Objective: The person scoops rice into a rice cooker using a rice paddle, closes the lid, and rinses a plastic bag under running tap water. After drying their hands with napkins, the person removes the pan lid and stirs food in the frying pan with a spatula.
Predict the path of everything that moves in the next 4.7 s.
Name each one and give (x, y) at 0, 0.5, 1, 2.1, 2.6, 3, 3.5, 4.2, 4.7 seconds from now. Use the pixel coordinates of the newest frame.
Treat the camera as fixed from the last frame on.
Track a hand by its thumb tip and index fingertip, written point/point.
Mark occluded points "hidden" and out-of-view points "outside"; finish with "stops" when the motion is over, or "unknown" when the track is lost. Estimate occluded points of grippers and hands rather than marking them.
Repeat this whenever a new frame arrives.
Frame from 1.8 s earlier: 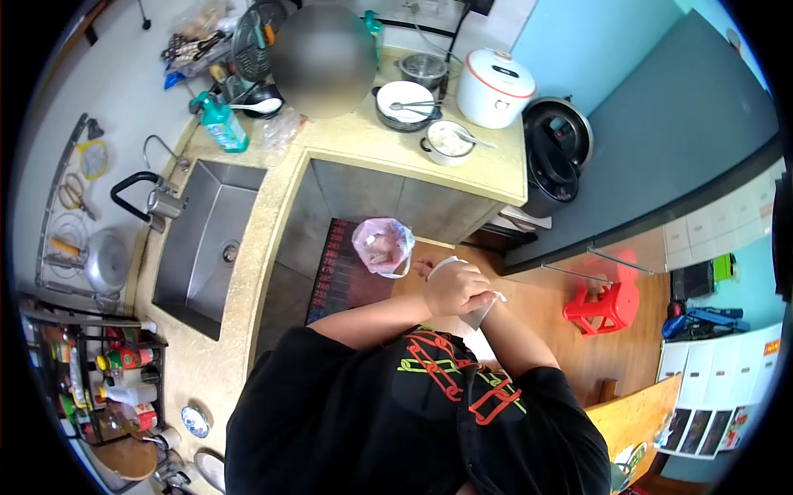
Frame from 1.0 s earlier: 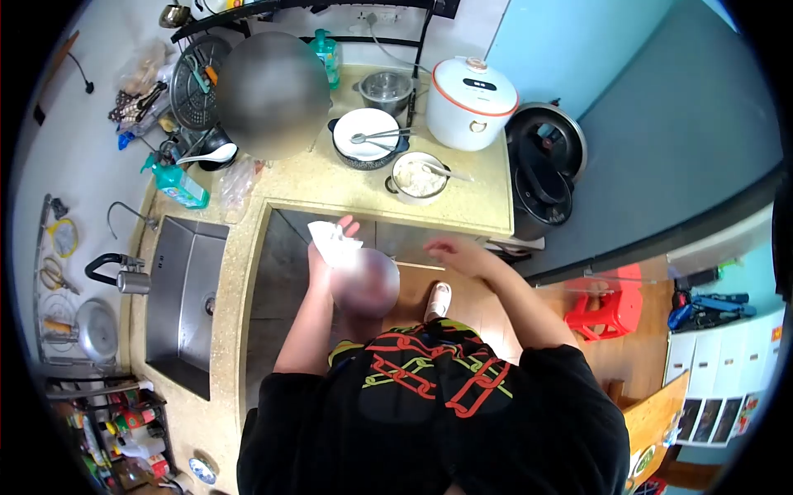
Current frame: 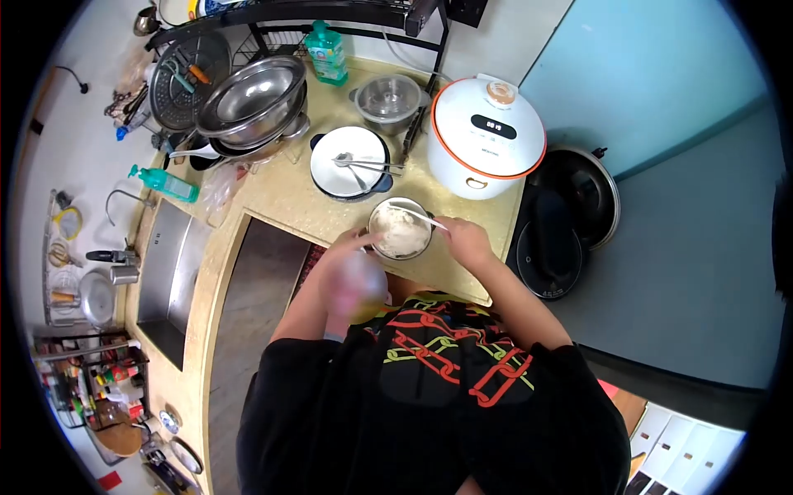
white paper napkin: (324, 287) (346, 294) (285, 395) (353, 296) (364, 273) (359, 267) (364, 263) (373, 273) (397, 265)
small white pot with black handles: (400, 229) (403, 229) (431, 260) (403, 228) (401, 219) (393, 212) (398, 201) (403, 222) (438, 231)
white rice paddle: (419, 217) (484, 191) (552, 151) (474, 211) (453, 234) stops
left hand: (381, 235)/(376, 233) (366, 238)/(369, 240) (281, 349)/(330, 259) (371, 243)/(376, 241) (373, 235)/(378, 231) (369, 230)/(372, 226) (376, 219)/(378, 216) (383, 236)/(385, 234) (415, 232)/(410, 231)
right hand: (442, 230)/(438, 222) (538, 218)/(527, 206) (597, 210)/(575, 195) (499, 242)/(501, 227) (454, 248)/(453, 210) (482, 187)/(497, 179) (549, 172)/(542, 173) (510, 96)/(510, 85) (520, 118)/(521, 106)

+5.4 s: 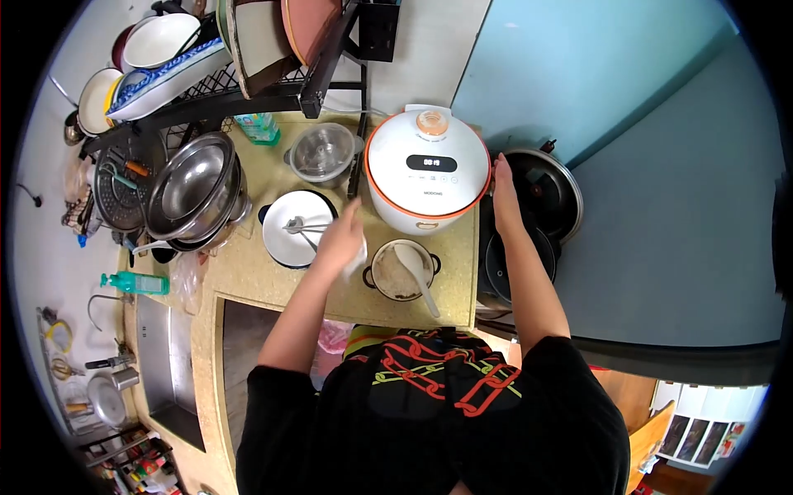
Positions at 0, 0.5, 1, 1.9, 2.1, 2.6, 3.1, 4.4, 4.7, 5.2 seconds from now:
white paper napkin: (356, 257) (364, 231) (363, 233) hidden hidden hidden (331, 308) stops
small white pot with black handles: (401, 270) (401, 270) (401, 270) (401, 270) (401, 270) (401, 270) (404, 269) (449, 192) (426, 162) (451, 158)
white rice paddle: (416, 273) (416, 273) (416, 273) (416, 273) (416, 273) (416, 273) (429, 261) (471, 189) (462, 160) (482, 184)
white and orange rice cooker with hinged lid: (426, 170) (428, 170) (435, 177) stops
left hand: (360, 223)/(355, 204) (366, 198)/(368, 167) (371, 193)/(371, 167) (428, 236)/(375, 181) (421, 240)/(374, 182) (348, 284)/(345, 268) (378, 273)/(367, 268) (418, 208)/(418, 211) (416, 193)/(403, 193) (426, 194)/(425, 187)
right hand: (497, 165)/(492, 155) (505, 172)/(484, 161) (513, 189)/(493, 176) (432, 234)/(495, 194) (436, 238)/(501, 202) (421, 302)/(434, 275) (448, 287)/(447, 273) (495, 222)/(474, 199) (505, 182)/(491, 165) (522, 199)/(509, 191)

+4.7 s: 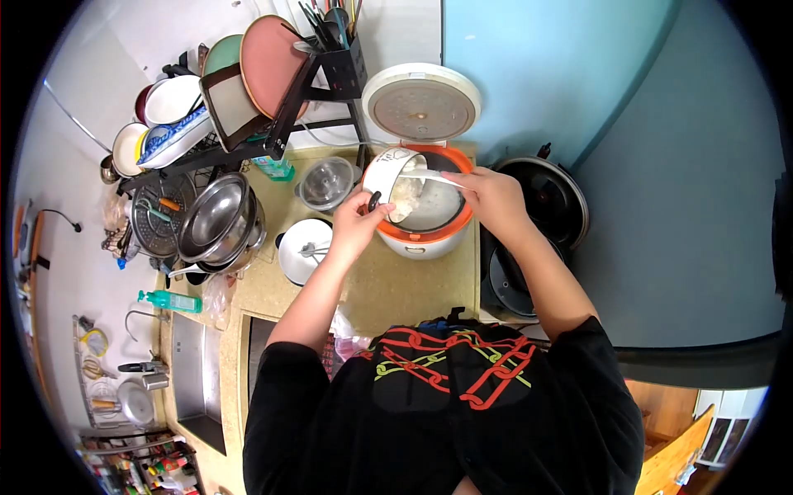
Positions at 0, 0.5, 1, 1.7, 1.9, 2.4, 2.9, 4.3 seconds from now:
small white pot with black handles: (394, 182) (416, 176) (421, 173) (375, 169) (366, 181) (403, 180) (418, 146) (397, 167)
white rice paddle: (429, 176) (460, 195) (468, 190) (449, 198) (458, 175) (432, 164) (444, 165) (414, 166)
left hand: (390, 211)/(380, 211) (401, 211)/(397, 204) (404, 211)/(397, 203) (351, 197)/(351, 199) (339, 207)/(343, 207) (383, 207)/(380, 206) (406, 184)/(393, 174) (382, 195)/(375, 197)
right hand: (464, 190)/(448, 176) (494, 205)/(481, 199) (504, 204)/(490, 196) (484, 206)/(472, 199) (484, 197)/(475, 182) (452, 172)/(441, 162) (458, 177)/(446, 168) (439, 178)/(432, 168)

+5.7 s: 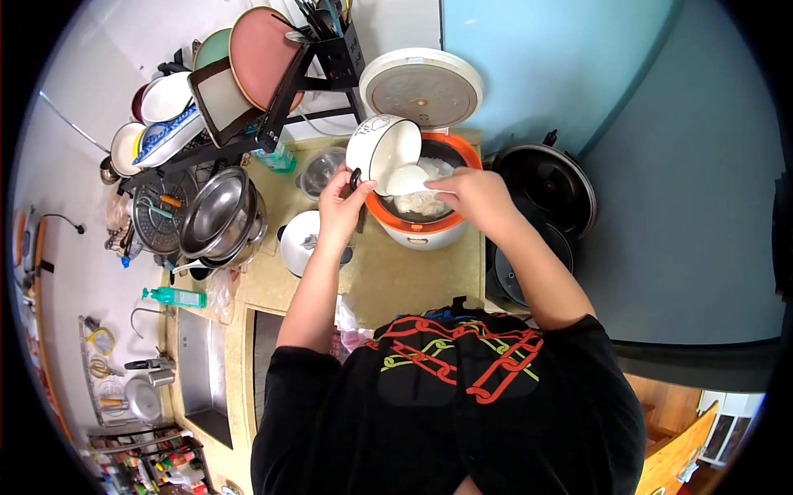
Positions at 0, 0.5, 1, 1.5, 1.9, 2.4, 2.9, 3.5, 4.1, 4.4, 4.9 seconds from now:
white paper napkin: (346, 313) (346, 313) (346, 313) (346, 313) (346, 313) (346, 313) (346, 313) (334, 310) (379, 274) (386, 280) (443, 277)
small white pot with black handles: (384, 153) (383, 159) (400, 166) (393, 163) (399, 164) (360, 167) (333, 248) (303, 264) (319, 270) (333, 277) (374, 294)
white rice paddle: (414, 182) (447, 189) (398, 158) (411, 162) (417, 176) (446, 187) (448, 186) (458, 205) stops
left hand: (372, 184)/(362, 191) (368, 186)/(361, 191) (367, 191)/(374, 188) (370, 190)/(368, 189) (382, 199)/(371, 198) (347, 204)/(344, 199) (304, 265)/(320, 261) (280, 283)/(293, 289) (296, 285)/(308, 287) (308, 290)/(316, 295) (344, 301)/(355, 305)
right hand: (448, 196)/(439, 185) (462, 194)/(454, 184) (425, 176)/(417, 165) (439, 184)/(429, 177) (436, 190)/(428, 183) (463, 195)/(457, 187) (446, 204)/(448, 189) (353, 315)/(342, 307) (387, 291)/(380, 286) (397, 290)/(392, 286) (448, 281)/(454, 270)

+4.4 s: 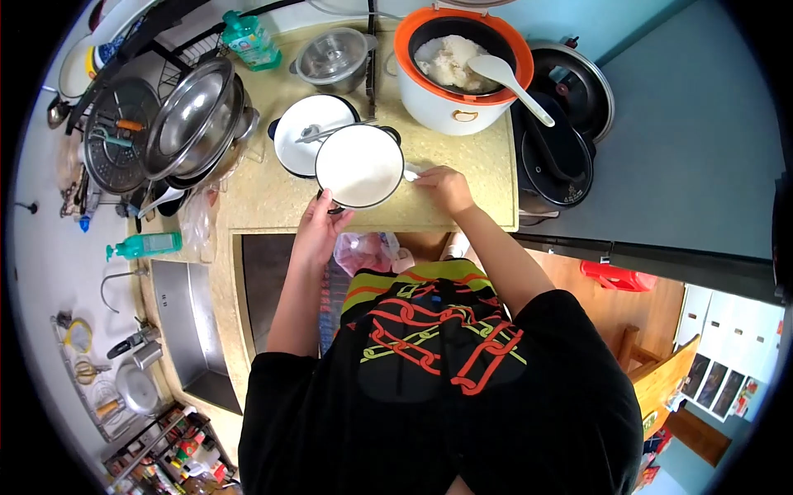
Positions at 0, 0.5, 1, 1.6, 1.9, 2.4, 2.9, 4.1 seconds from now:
white paper napkin: (411, 173) (474, 170) (469, 173) (485, 167) stops
small white pot with black handles: (359, 166) (408, 186) (419, 170) (415, 171) (428, 164) stops
white rice paddle: (509, 84) (509, 84) (509, 84) (509, 84) (503, 78) (473, 60) (482, 27) (456, 72)
left hand: (323, 189)/(334, 195) (371, 199)/(382, 203) (389, 179)/(397, 183) (384, 173)/(380, 177) (412, 160)/(372, 123) (446, 113)/(393, 71) (452, 103)/(399, 48) (451, 110)/(404, 59)
right hand: (425, 185)/(418, 180) (480, 174)/(483, 163) (478, 176)/(482, 169) (533, 145)/(533, 144) (528, 101)/(538, 83) (514, 63)/(504, 54) (515, 33)/(509, 26) (483, 68)/(476, 62)

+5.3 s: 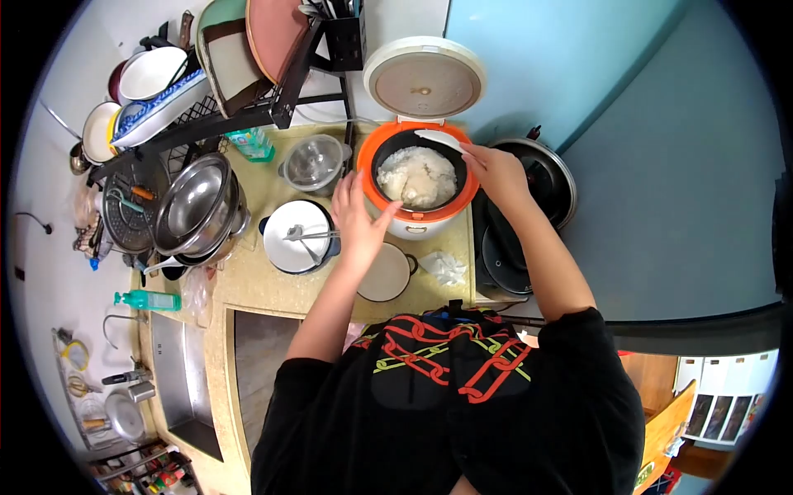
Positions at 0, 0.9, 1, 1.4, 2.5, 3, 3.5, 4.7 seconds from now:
white rice paddle: (444, 140) (501, 124) (502, 126) (497, 138) (442, 184) (373, 279) (364, 284) (331, 374)
left hand: (398, 203)/(363, 169) (427, 80)/(429, 50) (425, 84)/(427, 56) (414, 210)/(417, 181) (377, 233)/(377, 213) (323, 279)/(321, 267) (284, 337)/(278, 329) (253, 470)/(248, 468)
right hand: (465, 167)/(464, 159) (530, 161)/(505, 151) (529, 165)/(505, 155) (503, 183)/(501, 161) (458, 219)/(453, 198) (412, 283)/(395, 273) (399, 284)/(385, 278) (246, 408)/(244, 407)

